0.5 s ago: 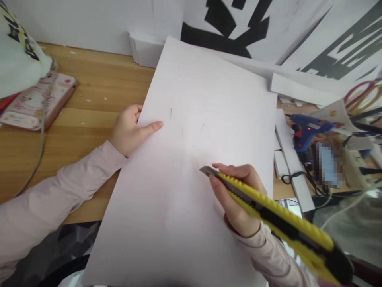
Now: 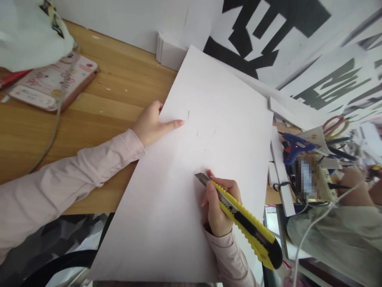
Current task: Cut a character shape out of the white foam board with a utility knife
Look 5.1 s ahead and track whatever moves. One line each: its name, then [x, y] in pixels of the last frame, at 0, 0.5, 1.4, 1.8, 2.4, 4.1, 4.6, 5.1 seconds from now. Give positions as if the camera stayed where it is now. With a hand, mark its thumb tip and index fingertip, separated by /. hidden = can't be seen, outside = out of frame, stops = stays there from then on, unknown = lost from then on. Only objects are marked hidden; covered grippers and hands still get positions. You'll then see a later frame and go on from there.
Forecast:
white foam board: [194, 167] [194, 167] [198, 154] [199, 150] [198, 144] stops
yellow utility knife: [240, 219] [244, 222] [230, 214] [225, 211] [220, 212] [221, 238] [229, 215] [225, 209]

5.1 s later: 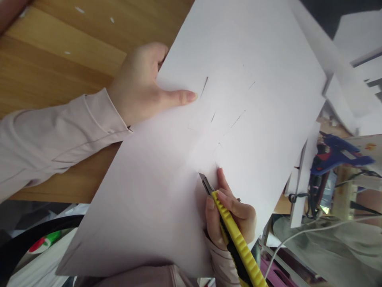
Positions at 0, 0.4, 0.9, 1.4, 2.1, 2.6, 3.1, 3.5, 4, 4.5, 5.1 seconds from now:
yellow utility knife: [233, 233] [232, 233] [228, 233] [224, 235] [223, 239] [221, 241] [238, 235] [235, 222] [228, 223] stops
left hand: [193, 99]/[178, 82] [197, 97]/[179, 84] [193, 99]/[178, 83] [192, 99]/[180, 81] [194, 98]/[182, 79] [193, 98]/[181, 80] [195, 96]/[187, 82] [194, 100]/[182, 83] [194, 103]/[191, 79] [196, 101]/[196, 77] [195, 101]/[192, 79]
right hand: [209, 199]/[211, 194] [210, 198]/[210, 195] [205, 198]/[210, 197] [201, 201]/[206, 200] [206, 210]/[209, 216] [208, 220]/[209, 223] [219, 215]/[223, 211] [210, 200]/[217, 195] [207, 194]/[208, 193] unknown

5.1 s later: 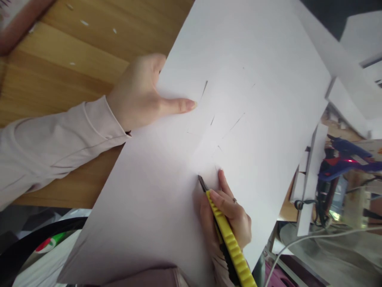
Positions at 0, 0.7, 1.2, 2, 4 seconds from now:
white foam board: [209, 140] [206, 137] [205, 139] [206, 139] [205, 173]
yellow utility knife: [228, 235] [238, 245] [234, 252] [230, 253] hidden
left hand: [193, 108]/[190, 86] [188, 109]/[173, 91] [188, 108]/[175, 90] [187, 108]/[175, 90] [192, 112]/[175, 94]
right hand: [206, 199]/[205, 198] [209, 207]/[211, 209] [209, 214]/[213, 222] [208, 214]/[211, 226] unknown

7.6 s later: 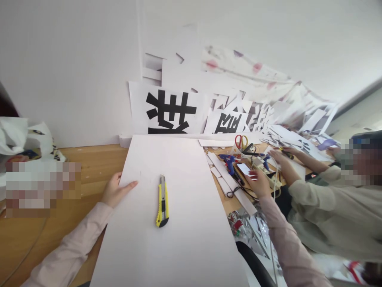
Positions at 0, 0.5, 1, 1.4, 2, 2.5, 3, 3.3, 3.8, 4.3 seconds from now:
white foam board: [168, 199] [169, 196] [168, 196] [171, 201] [167, 207] [169, 209] [161, 199] [157, 194] [157, 180] [137, 211]
yellow utility knife: [162, 202] [162, 202] [162, 202] [162, 202] [212, 188] [288, 179] [270, 212] [267, 230] [237, 237] [232, 247]
black smartphone: [245, 171] [246, 172] [247, 173] [251, 177] stops
left hand: [138, 180]/[128, 175] [140, 180]/[129, 175] [140, 180]/[129, 175] [139, 180]/[129, 175] [137, 180]/[127, 174] [129, 182]/[125, 172] unknown

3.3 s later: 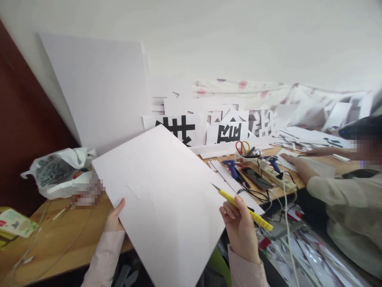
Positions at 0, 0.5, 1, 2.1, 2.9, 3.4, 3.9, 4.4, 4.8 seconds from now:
white foam board: [164, 195] [163, 182] [146, 201] [156, 196] [156, 197] [161, 198] [165, 200] stops
yellow utility knife: [244, 208] [225, 221] [225, 235] [217, 196] [197, 206] [189, 208] [188, 209] [189, 213] [191, 216]
left hand: [127, 202]/[126, 197] [140, 201]/[139, 196] [144, 230]/[139, 220] unknown
right hand: [235, 196]/[238, 207] [215, 212]/[215, 202] [212, 222]/[215, 212] [204, 192]/[200, 193] [187, 211]/[182, 201] [182, 207]/[182, 204] [181, 206]/[183, 206] [184, 204]/[188, 210] [188, 206]/[190, 213]

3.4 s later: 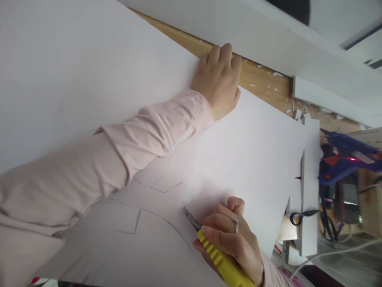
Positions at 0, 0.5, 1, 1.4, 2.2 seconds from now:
white foam board: [155, 151] [164, 152] [163, 153] [166, 153] [168, 152]
yellow utility knife: [218, 255] [213, 253] [210, 252] [209, 249] [209, 247]
left hand: [230, 84]/[230, 72] [247, 74]/[235, 71] [246, 65]/[237, 71] [242, 72]/[238, 70] [239, 71]/[238, 69]
right hand: [199, 230]/[205, 235] [197, 233]/[204, 236] [206, 222]/[209, 241] [213, 220]/[212, 244] [209, 227]/[211, 245]

